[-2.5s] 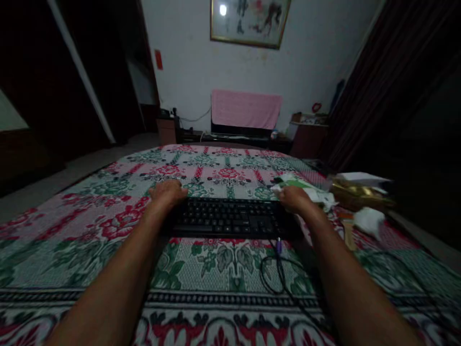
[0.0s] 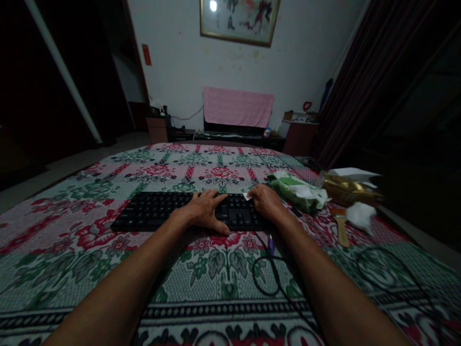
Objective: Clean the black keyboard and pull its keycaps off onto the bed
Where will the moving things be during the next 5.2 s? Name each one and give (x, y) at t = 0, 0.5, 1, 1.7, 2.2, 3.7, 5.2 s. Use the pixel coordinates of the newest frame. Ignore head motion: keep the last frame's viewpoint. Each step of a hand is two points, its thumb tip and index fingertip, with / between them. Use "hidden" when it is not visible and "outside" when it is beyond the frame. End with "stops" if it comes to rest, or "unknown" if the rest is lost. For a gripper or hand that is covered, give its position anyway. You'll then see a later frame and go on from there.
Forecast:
small white cleaning wipe: (247, 196) (247, 197) (252, 190) (255, 199) stops
right hand: (255, 196)/(247, 196) (255, 196)/(248, 196) (259, 192)/(252, 191) (265, 199)/(255, 199) (268, 200)/(259, 200) (268, 198)/(258, 198) (265, 201)/(257, 202)

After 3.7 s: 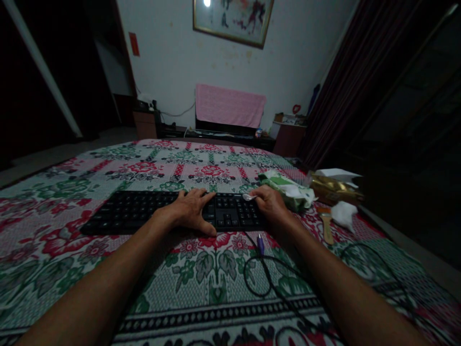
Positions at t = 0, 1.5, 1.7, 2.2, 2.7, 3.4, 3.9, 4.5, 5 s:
small white cleaning wipe: (248, 197) (247, 200) (242, 199) (238, 200) (239, 201) (242, 205) (246, 205) (242, 207) (239, 207)
right hand: (258, 197)/(249, 197) (256, 201)/(247, 201) (252, 199)/(242, 199) (248, 199)/(238, 199) (248, 200)/(238, 200) (250, 202)/(242, 203) (252, 202)/(246, 204) (250, 204)/(244, 206) (248, 205)/(241, 206)

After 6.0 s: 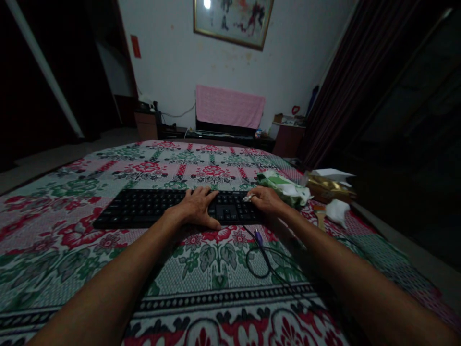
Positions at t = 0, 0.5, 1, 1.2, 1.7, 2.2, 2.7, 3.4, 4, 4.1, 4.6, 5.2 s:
small white cleaning wipe: (248, 198) (251, 198) (255, 202) (256, 202) (257, 203) (253, 201) stops
right hand: (252, 198)/(248, 200) (258, 200)/(252, 199) (260, 204)/(254, 203) (260, 204)/(255, 203) (263, 203)/(257, 204) (260, 202)/(254, 202) (256, 198)/(254, 200) (255, 200)/(254, 202) (257, 202)/(253, 204) stops

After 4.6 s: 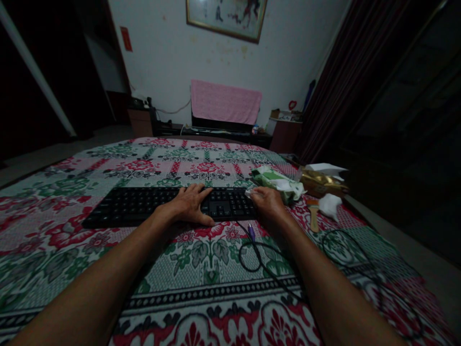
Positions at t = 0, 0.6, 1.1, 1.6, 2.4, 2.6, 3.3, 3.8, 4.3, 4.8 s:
small white cleaning wipe: (249, 192) (248, 194) (243, 194) (241, 198) (238, 194) (236, 193) (234, 193) stops
right hand: (254, 194)/(250, 194) (253, 197)/(249, 196) (249, 197)/(244, 196) (248, 201)/(243, 198) (243, 196)/(238, 194) (243, 196)/(237, 195) (244, 198)/(237, 195) (242, 197)/(236, 197) stops

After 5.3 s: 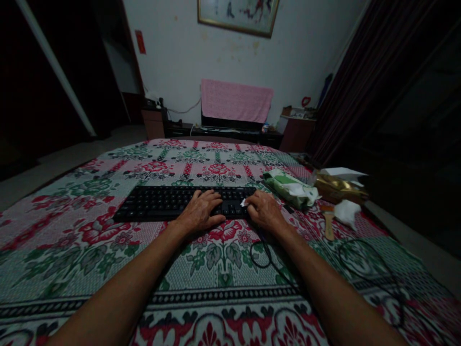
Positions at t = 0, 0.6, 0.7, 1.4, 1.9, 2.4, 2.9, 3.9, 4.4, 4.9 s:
small white cleaning wipe: (243, 203) (242, 202) (241, 203) (251, 204) (248, 203) (251, 202) (248, 203) (260, 195) (265, 198) (261, 199)
right hand: (251, 204)/(245, 204) (250, 206)/(243, 204) (249, 206)/(243, 205) (256, 205)/(251, 208) (256, 206)/(250, 207) (258, 204)/(251, 205) (257, 205)/(249, 205) (265, 198)/(259, 196) (268, 197)/(264, 200) (265, 200)/(263, 204)

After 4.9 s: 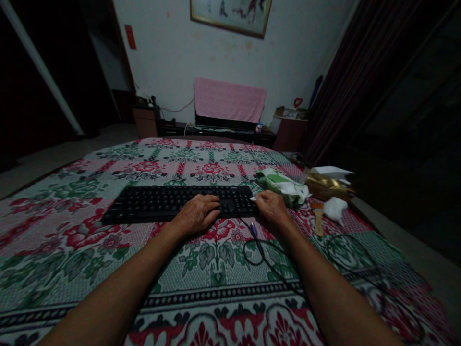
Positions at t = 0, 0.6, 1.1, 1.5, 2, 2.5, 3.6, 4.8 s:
small white cleaning wipe: (254, 198) (249, 201) (244, 199) (234, 201) (228, 202) (219, 201) (232, 200) (227, 198)
left hand: (218, 211)/(221, 207) (218, 211)/(221, 206) (218, 211)/(221, 207) (227, 207)/(230, 193) (226, 205)/(229, 194) (213, 198)/(216, 198) (225, 199)/(227, 198) (223, 198)/(218, 197)
right hand: (258, 198)/(256, 203) (255, 202)/(252, 204) (250, 200)/(246, 202) (234, 194)/(233, 194) (227, 198)/(228, 199) (258, 193)/(254, 190) (228, 200)/(229, 196) (228, 203)/(226, 200)

